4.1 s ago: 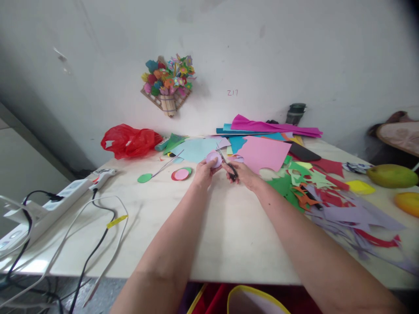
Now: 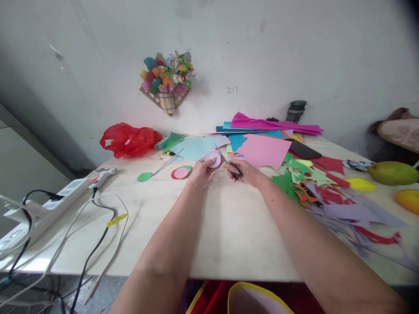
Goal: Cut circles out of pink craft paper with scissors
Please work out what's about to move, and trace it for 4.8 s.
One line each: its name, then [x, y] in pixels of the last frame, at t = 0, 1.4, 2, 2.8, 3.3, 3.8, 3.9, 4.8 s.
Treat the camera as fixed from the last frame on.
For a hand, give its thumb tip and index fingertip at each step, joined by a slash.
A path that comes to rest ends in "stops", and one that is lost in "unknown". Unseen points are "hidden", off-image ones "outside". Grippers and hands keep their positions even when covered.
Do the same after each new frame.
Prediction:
left hand: [217, 158]/[217, 156] [219, 161]/[220, 159] [219, 162]/[219, 159] [218, 162]/[218, 158] [217, 162]/[219, 159] [216, 163]/[218, 159] [216, 164]/[218, 159] [219, 166]/[220, 165]
right hand: [223, 166]/[229, 171] [225, 169]/[231, 172] [225, 170]/[232, 172] [228, 172]/[230, 172] [227, 172]/[230, 172] [227, 172]/[229, 173] [227, 173]/[229, 173] [229, 174]/[234, 175]

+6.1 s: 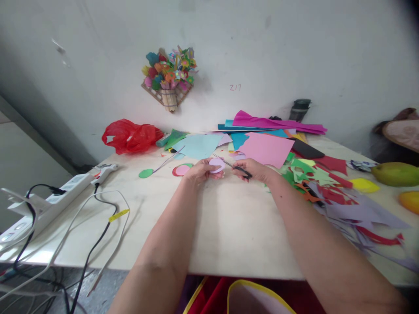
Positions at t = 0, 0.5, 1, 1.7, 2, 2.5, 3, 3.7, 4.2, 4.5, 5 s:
lavender paper circle: [217, 165] [216, 166] [216, 166] [217, 168] [218, 168] [218, 167] [217, 167] [213, 157] [219, 158] stops
left hand: [222, 165]/[223, 164] [221, 167]/[223, 165] [221, 168]/[222, 168] [223, 170]/[226, 168] [222, 170]/[225, 168] [223, 170]/[225, 169] [222, 170]/[224, 168] [218, 156]/[217, 159] [225, 157]/[221, 160] stops
right hand: [229, 173]/[233, 173] [230, 174]/[233, 174] [231, 176]/[233, 175] [230, 178]/[233, 174] [230, 178]/[233, 175] [232, 178]/[234, 174] [232, 174]/[235, 171] [230, 174]/[234, 174] [229, 170]/[227, 170] [230, 160]/[229, 163] [230, 160]/[230, 162]

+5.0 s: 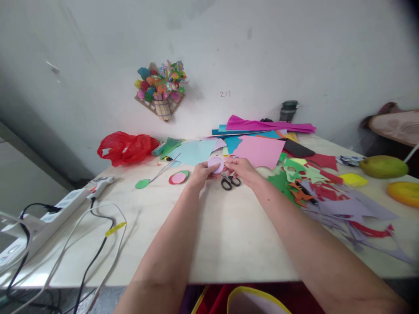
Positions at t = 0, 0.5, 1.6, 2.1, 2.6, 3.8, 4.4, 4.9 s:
lavender paper circle: [216, 165] [216, 165] [223, 162] [232, 157] [229, 161] [217, 164] stops
pink paper circle: hidden hidden [224, 171] [213, 161] hidden [180, 175] stops
large pink paper sheet: [260, 151] [260, 151] [260, 151] [260, 151] [260, 151] [260, 151] [258, 154] [243, 136]
left hand: [221, 164]/[219, 166] [220, 162]/[219, 167] [226, 168]/[222, 172] [213, 159]/[210, 165] [176, 168]/[178, 169] [217, 163]/[214, 167] stops
right hand: [224, 164]/[224, 166] [224, 165]/[224, 167] [225, 159]/[227, 161] [236, 154]/[238, 157] [233, 158]/[234, 160] [254, 155]/[254, 153] [264, 163]/[267, 160] [251, 149]/[251, 136]

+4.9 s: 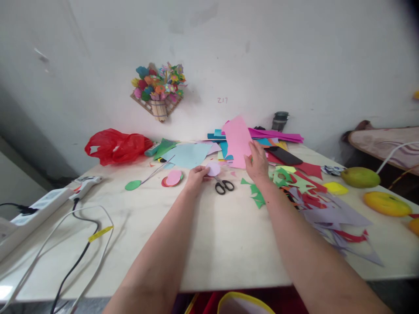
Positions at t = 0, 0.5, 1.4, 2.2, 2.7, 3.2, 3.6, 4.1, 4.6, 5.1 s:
large pink paper sheet: [238, 142] [223, 143] [216, 149] [216, 164] [223, 165] [219, 166] stops
left hand: [212, 167]/[208, 172] [207, 164]/[203, 167] [215, 167]/[207, 160] [217, 169]/[207, 158] [212, 160]/[211, 171] unknown
right hand: [246, 155]/[246, 142] [237, 155]/[240, 140] [231, 160]/[233, 145] [222, 162]/[220, 168] [223, 166]/[227, 167] [218, 168]/[224, 171] [216, 169]/[221, 171] [218, 171]/[220, 170] [219, 171]/[221, 170] [216, 170]/[220, 167]

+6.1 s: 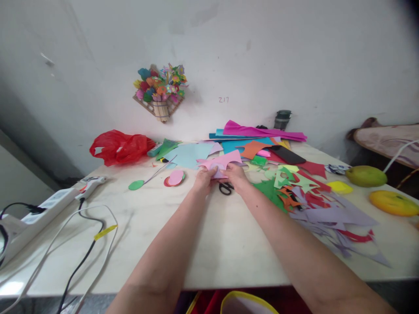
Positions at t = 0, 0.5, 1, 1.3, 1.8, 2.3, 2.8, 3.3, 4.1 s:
black-handled scissors: [225, 188] [225, 188] [221, 182] [225, 181] [235, 175] [239, 173] [232, 173] [230, 174] [226, 174]
lavender paper circle: [217, 172] [211, 168] [204, 166] [204, 166] [204, 166] [203, 166] [208, 167] stops
large pink paper sheet: [220, 162] [216, 157] [208, 155] [209, 155] [210, 155] [211, 156] [215, 157] stops
left hand: [219, 166]/[216, 167] [210, 163]/[209, 165] [203, 162]/[203, 163] [203, 162]/[203, 162] [204, 163]/[203, 162] [205, 163]/[203, 162] [209, 163]/[209, 163] stops
right hand: [219, 170]/[220, 166] [220, 169]/[221, 166] [227, 188]/[221, 182] [230, 185]/[225, 176] [230, 179]/[234, 178] [235, 177]/[241, 179] [227, 175]/[234, 180] [224, 177]/[229, 182] [222, 177]/[227, 180]

